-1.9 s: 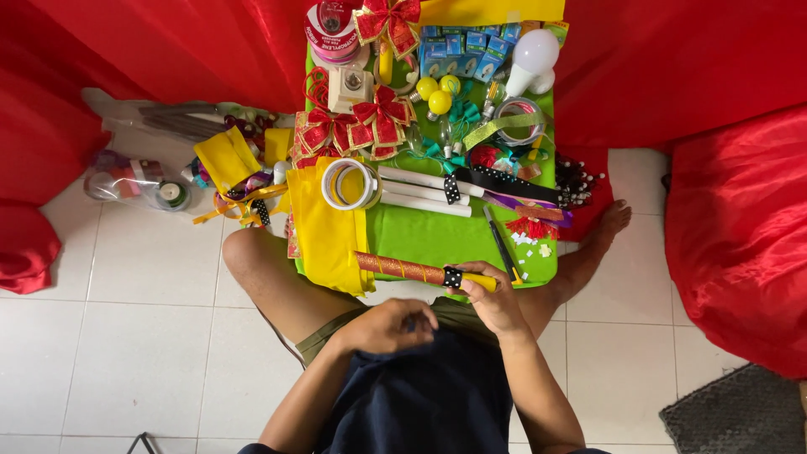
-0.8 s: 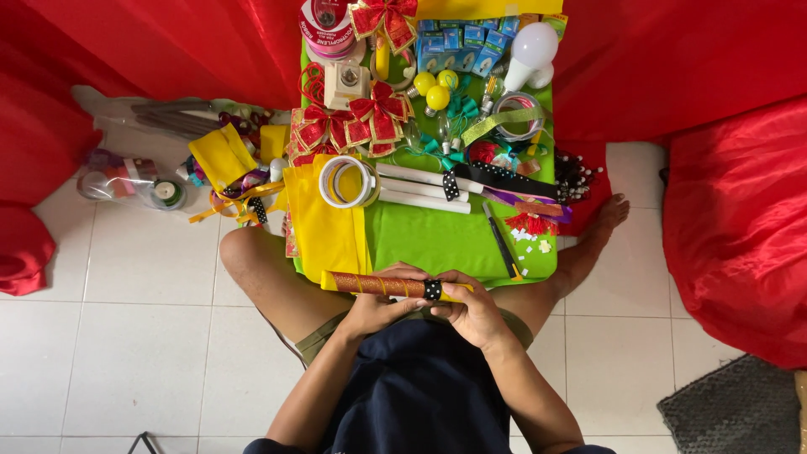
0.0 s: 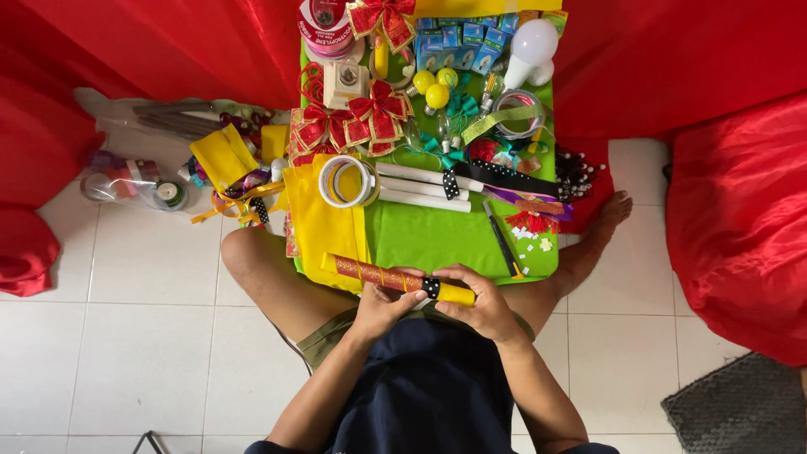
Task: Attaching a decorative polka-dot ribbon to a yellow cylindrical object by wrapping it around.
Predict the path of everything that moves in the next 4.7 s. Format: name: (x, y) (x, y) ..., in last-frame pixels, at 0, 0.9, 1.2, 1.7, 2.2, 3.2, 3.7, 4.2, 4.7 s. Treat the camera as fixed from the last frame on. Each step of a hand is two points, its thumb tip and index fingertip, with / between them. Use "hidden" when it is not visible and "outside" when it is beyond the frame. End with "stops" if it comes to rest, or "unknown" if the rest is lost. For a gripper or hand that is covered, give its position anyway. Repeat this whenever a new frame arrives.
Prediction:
yellow cylinder wrapped with orange and polka-dot ribbon: (398, 280) (397, 292) (397, 296) (396, 296) (399, 235) (422, 205) (419, 211) stops
left hand: (425, 297)/(419, 273) (430, 310)/(430, 286) (431, 314)/(434, 292) (429, 315)/(430, 299) (423, 239)/(417, 238) (435, 234)/(433, 215) (442, 242)/(435, 219) (435, 235)/(434, 216) (432, 233)/(432, 209)
right hand: (436, 306)/(435, 272) (438, 310)/(432, 289) (439, 315)/(433, 292) (434, 313)/(430, 293) (434, 271)/(432, 249) (433, 257)/(435, 239) (429, 261)/(433, 243) (436, 261)/(431, 254) (435, 261)/(430, 250)

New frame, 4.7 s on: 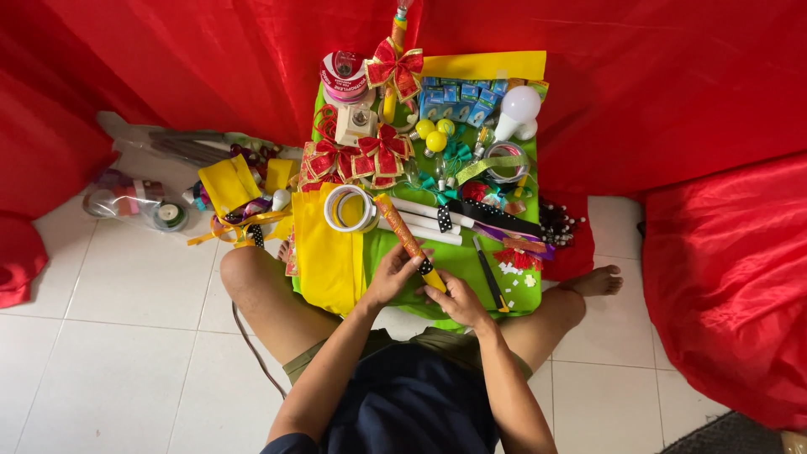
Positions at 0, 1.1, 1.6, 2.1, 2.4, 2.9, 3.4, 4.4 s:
yellow cylinder wrapped with orange and polka-dot ribbon: (410, 245) (399, 253) (396, 249) (393, 254) (396, 253) (395, 253) (395, 251) (406, 291)
small teal bulb socket: (427, 182) (427, 182) (427, 182) (427, 182) (425, 182) (432, 185) (436, 175) (442, 247)
left hand: (422, 260)/(423, 240) (370, 239)/(374, 218) (393, 245)/(399, 236) (392, 248)/(400, 238) (393, 248)/(403, 236) (392, 247)/(402, 236) (395, 250)/(404, 234) (410, 300)/(416, 275)
right hand: (423, 286)/(419, 277) (423, 289)/(418, 278) (434, 279)/(430, 266) (444, 198)/(438, 186) (433, 190)/(428, 182) (437, 192)/(434, 181) (438, 179)/(434, 169) (447, 249)/(439, 240)

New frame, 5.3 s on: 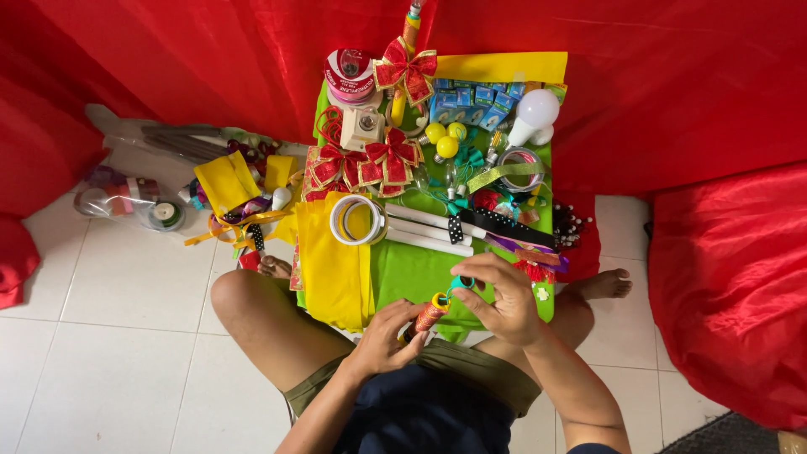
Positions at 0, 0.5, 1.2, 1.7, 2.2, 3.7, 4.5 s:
yellow cylinder wrapped with orange and polka-dot ribbon: (425, 319) (427, 318) (425, 321) (426, 327) (430, 339) (427, 280) (422, 261)
small teal bulb socket: (460, 284) (467, 291) (456, 301) (445, 296) (451, 278) (423, 215) (378, 227)
left hand: (427, 330)/(434, 308) (426, 330)/(430, 307) (427, 333)/(432, 309) (429, 339)/(437, 323) (433, 345)/(447, 326) (429, 270)/(439, 261) (422, 265)/(417, 248)
right hand: (456, 293)/(457, 272) (453, 304)/(459, 281) (465, 308)/(449, 290) (455, 311)/(436, 284) (445, 311)/(442, 268) (451, 269)/(441, 253) (435, 292)/(440, 271)

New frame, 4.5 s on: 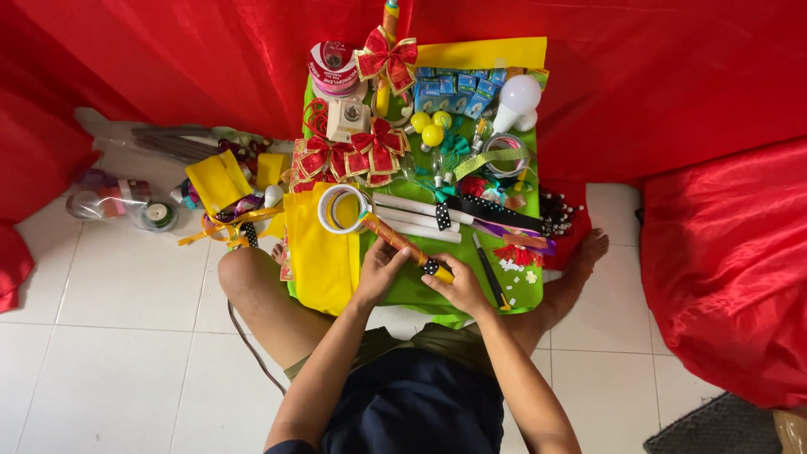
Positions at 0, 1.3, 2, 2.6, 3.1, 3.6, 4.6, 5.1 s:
yellow cylinder wrapped with orange and polka-dot ribbon: (407, 248) (409, 252) (413, 263) (408, 266) (406, 259) (400, 256) (397, 266) (397, 269)
small teal bulb socket: (363, 216) (364, 217) (378, 233) (367, 236) (368, 227) (358, 224) (373, 209) (379, 211)
left hand: (408, 252)/(403, 236) (401, 247)/(402, 242) (388, 255)/(393, 227) (379, 242)/(354, 216) (398, 253)/(395, 228) (403, 258)/(401, 238) (400, 249)/(400, 243) (401, 252)/(402, 248)
right hand: (421, 278)/(425, 258) (427, 276)/(426, 262) (426, 284)/(428, 269) (422, 287)/(426, 272) (422, 283)/(426, 269) (419, 281)/(421, 268) (428, 159)/(450, 141) (433, 156)/(446, 143)

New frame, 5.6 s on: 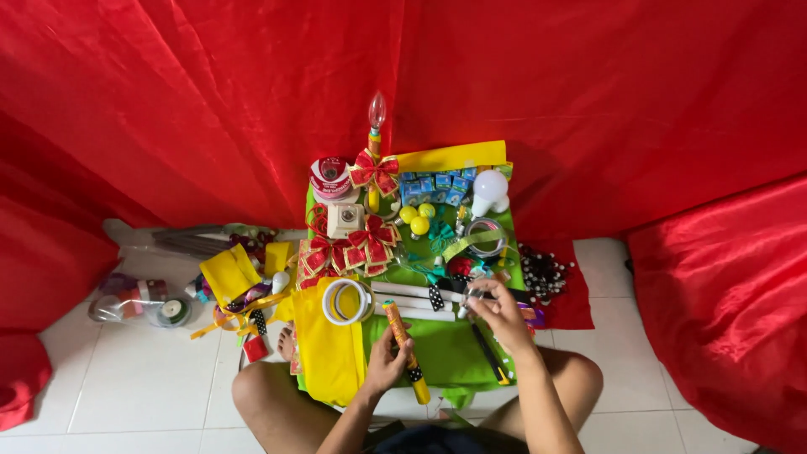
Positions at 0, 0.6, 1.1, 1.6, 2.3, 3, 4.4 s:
yellow cylinder wrapped with orange and polka-dot ribbon: (406, 353) (429, 376) (433, 373) (435, 375) (438, 376) (438, 374) (433, 359)
small teal bulb socket: (388, 304) (445, 330) (456, 325) (460, 326) (468, 329) (466, 327) (438, 311)
clear candle-shaped light bulb: (474, 298) (468, 305) (475, 303) (476, 305) (484, 309) (484, 305) (439, 284)
left hand: (410, 340)/(411, 330) (441, 376)/(428, 372) (444, 372)/(449, 351) (446, 376)/(451, 354) (448, 379)/(455, 354) (448, 377)/(455, 350) (442, 360)/(443, 336)
right hand: (471, 302)/(472, 289) (462, 313)/(471, 272) (484, 304)/(476, 269) (488, 305)/(479, 268) (505, 303)/(481, 270) (501, 301)/(479, 271) (481, 330)/(460, 295)

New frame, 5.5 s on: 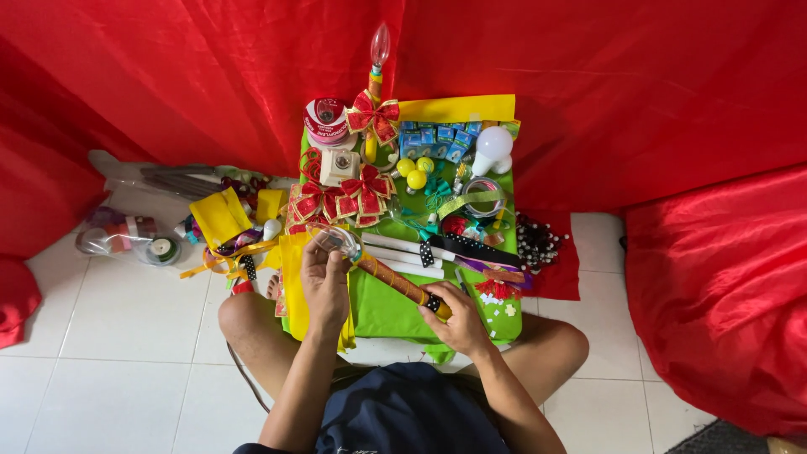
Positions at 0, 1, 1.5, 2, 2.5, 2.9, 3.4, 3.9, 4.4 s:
yellow cylinder wrapped with orange and polka-dot ribbon: (403, 285) (407, 293) (405, 291) (407, 292) (410, 293) (410, 293) (411, 294) (412, 295) (418, 295)
small teal bulb socket: (358, 255) (366, 261) (363, 260) (364, 259) (368, 261) (368, 261) (371, 263) (370, 265) (377, 271)
clear candle-shaped light bulb: (337, 241) (344, 244) (341, 243) (342, 242) (347, 244) (347, 243) (349, 244) (350, 247) (352, 258)
left hand: (337, 253)/(324, 232) (348, 255)/(338, 233) (345, 254)/(335, 233) (344, 254)/(335, 236) (349, 254)/(340, 234) (351, 254)/(341, 234) (355, 257)/(345, 236) (354, 258)/(344, 237) (331, 254)/(314, 231)
right hand: (420, 306)/(422, 289) (421, 323)/(417, 295) (421, 320)/(417, 296) (422, 324)/(426, 293) (424, 323)/(428, 300) (421, 322)/(425, 297) (423, 322)/(429, 302) (420, 318)/(423, 304) (436, 314)/(438, 303)

